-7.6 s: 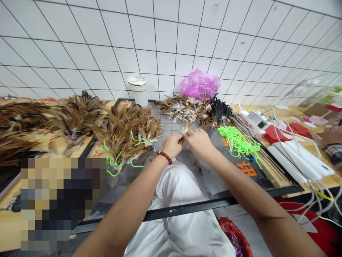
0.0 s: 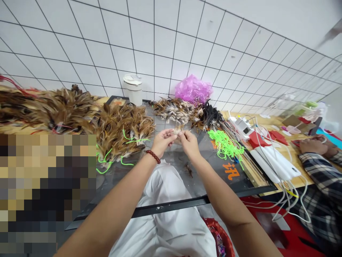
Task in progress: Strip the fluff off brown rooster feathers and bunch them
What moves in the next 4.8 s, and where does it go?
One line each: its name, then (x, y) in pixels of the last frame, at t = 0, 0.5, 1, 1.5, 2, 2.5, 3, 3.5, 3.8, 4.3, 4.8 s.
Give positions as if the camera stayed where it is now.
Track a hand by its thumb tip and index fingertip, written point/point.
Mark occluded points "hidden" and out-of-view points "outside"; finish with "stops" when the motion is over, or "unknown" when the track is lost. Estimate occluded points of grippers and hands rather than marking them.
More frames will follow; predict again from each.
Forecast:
small bunch of brown feathers: (176, 133) (176, 136) (175, 138) (175, 137) (176, 136) (176, 134) (168, 138) (174, 136) (175, 138) stops
left hand: (178, 137)/(176, 132) (173, 131)/(172, 133) (170, 130)/(169, 131) (173, 132)/(172, 134) (175, 133)/(174, 133) (177, 134)/(176, 133) (167, 128)/(166, 130) (177, 135)/(175, 136) (180, 137)/(178, 138) (180, 136)/(178, 138) (183, 138)/(181, 141)
right hand: (180, 133)/(179, 138) (178, 136)/(178, 139) (185, 145)/(186, 145) (186, 133)/(185, 131) (187, 130)/(187, 129) (177, 135)/(177, 137) (185, 136)/(183, 136) (180, 139)/(178, 140) (181, 136)/(179, 131) (183, 136)/(176, 129) (181, 135)/(180, 137)

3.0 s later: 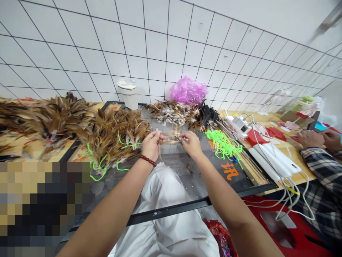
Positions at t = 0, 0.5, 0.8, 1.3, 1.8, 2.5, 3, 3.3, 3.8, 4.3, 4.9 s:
small bunch of brown feathers: (165, 141) (170, 138) (171, 140) (172, 140) (174, 140) (171, 143) (163, 144) (164, 145) (172, 145) (171, 142) (170, 142)
left hand: (162, 130)/(161, 133) (172, 137)/(171, 138) (175, 139)/(174, 140) (175, 138)/(174, 140) (178, 140)/(176, 143) (175, 139)/(174, 142) (167, 134)/(166, 135) (169, 134)/(168, 136) (181, 143)/(178, 146) (177, 139)/(174, 142) (172, 136)/(172, 137)
right hand: (181, 138)/(179, 137) (176, 140)/(174, 142) (177, 138)/(174, 133) (179, 137)/(172, 132) (176, 137)/(176, 139) (179, 135)/(177, 137) (184, 135)/(184, 137) (184, 132)/(185, 135) (180, 133)/(181, 136) (179, 142)/(173, 132) (172, 139)/(172, 144)

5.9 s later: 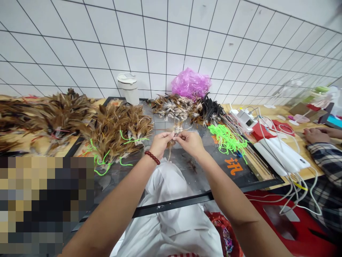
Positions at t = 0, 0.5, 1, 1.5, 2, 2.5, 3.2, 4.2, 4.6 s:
blue thread snips: hidden hidden hidden hidden (245, 148) (245, 152) (257, 120) (185, 136) (186, 137)
right hand: (175, 138)/(178, 141) (178, 133)/(178, 136) (180, 131)/(177, 129) (176, 132)/(179, 136) (213, 124)/(213, 124) (240, 154)/(239, 155) (260, 110)/(258, 120) (183, 138)/(180, 137) (183, 137)/(181, 138)

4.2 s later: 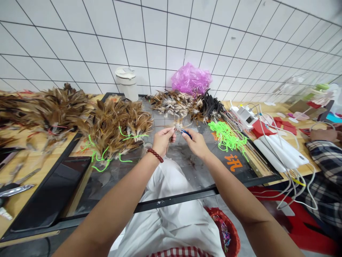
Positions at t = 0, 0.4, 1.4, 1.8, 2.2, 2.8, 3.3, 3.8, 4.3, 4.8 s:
blue thread snips: (185, 133) (186, 133) (185, 134) (185, 132) (196, 135) (212, 141) (225, 146) stops
left hand: (177, 129)/(176, 130) (178, 131)/(178, 132) (178, 131)/(177, 132) (178, 131)/(177, 131) (179, 132)/(178, 132) (179, 132)/(179, 132) (180, 133)/(180, 133) (181, 133)/(181, 134) stops
right hand: (183, 134)/(180, 133) (183, 134)/(181, 135) (184, 135)/(182, 135) (185, 133)/(183, 135) (227, 145)/(229, 143) (206, 134)/(205, 131) (179, 130)/(179, 130) (180, 130)/(178, 131) (180, 131)/(177, 128) (185, 132)/(182, 136)

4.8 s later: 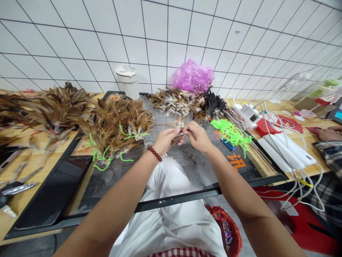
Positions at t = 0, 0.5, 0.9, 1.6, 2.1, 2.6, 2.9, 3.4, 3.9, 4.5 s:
left hand: (183, 130)/(184, 133) (183, 130)/(180, 135) (185, 133)/(183, 136) (184, 133)/(183, 135) (181, 129)/(181, 131) (184, 132)/(183, 134) (184, 132)/(183, 136) (185, 134)/(184, 138) (183, 133)/(182, 136) (174, 125)/(174, 127)
right hand: (186, 131)/(183, 134) (183, 134)/(175, 130) (183, 130)/(179, 129) (188, 125)/(187, 128) (188, 127)/(189, 129) (182, 130)/(182, 132) (183, 130)/(181, 126) (181, 125)/(180, 128) (177, 118)/(176, 119) (179, 138)/(175, 138)

